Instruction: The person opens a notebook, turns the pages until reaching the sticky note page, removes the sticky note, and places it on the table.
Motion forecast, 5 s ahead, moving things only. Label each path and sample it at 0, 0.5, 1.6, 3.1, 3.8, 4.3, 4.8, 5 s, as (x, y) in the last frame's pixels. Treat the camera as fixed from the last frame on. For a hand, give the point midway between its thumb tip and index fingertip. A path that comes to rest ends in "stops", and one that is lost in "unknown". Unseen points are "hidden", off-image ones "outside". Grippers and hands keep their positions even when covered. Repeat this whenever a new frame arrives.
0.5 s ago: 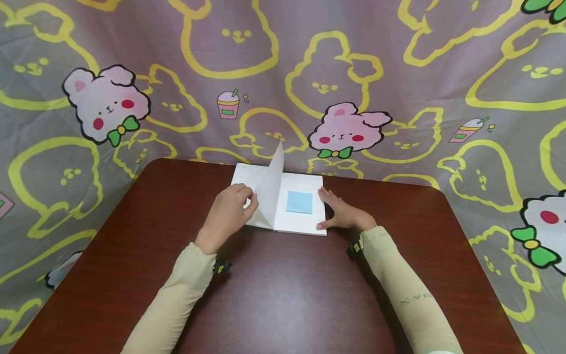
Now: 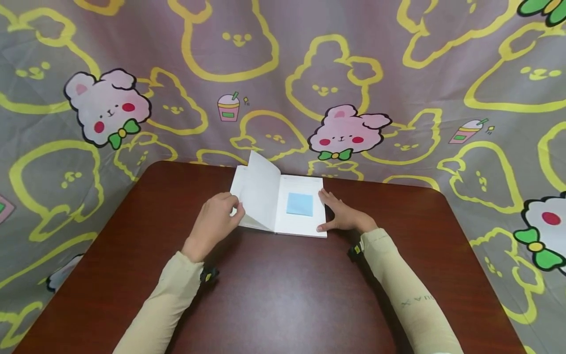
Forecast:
left hand: (237, 208) (227, 219) (223, 224) unknown

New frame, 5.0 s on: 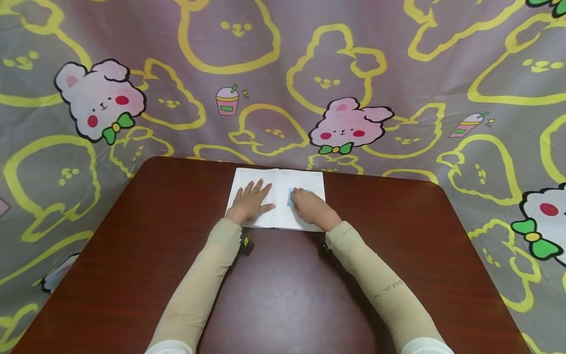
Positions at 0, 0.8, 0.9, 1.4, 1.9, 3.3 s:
blue sticky note: (294, 198) (293, 195) (293, 195) (295, 194) (300, 189) (333, 190)
right hand: (292, 201) (294, 199) (294, 199) (294, 192) (309, 192) (335, 196)

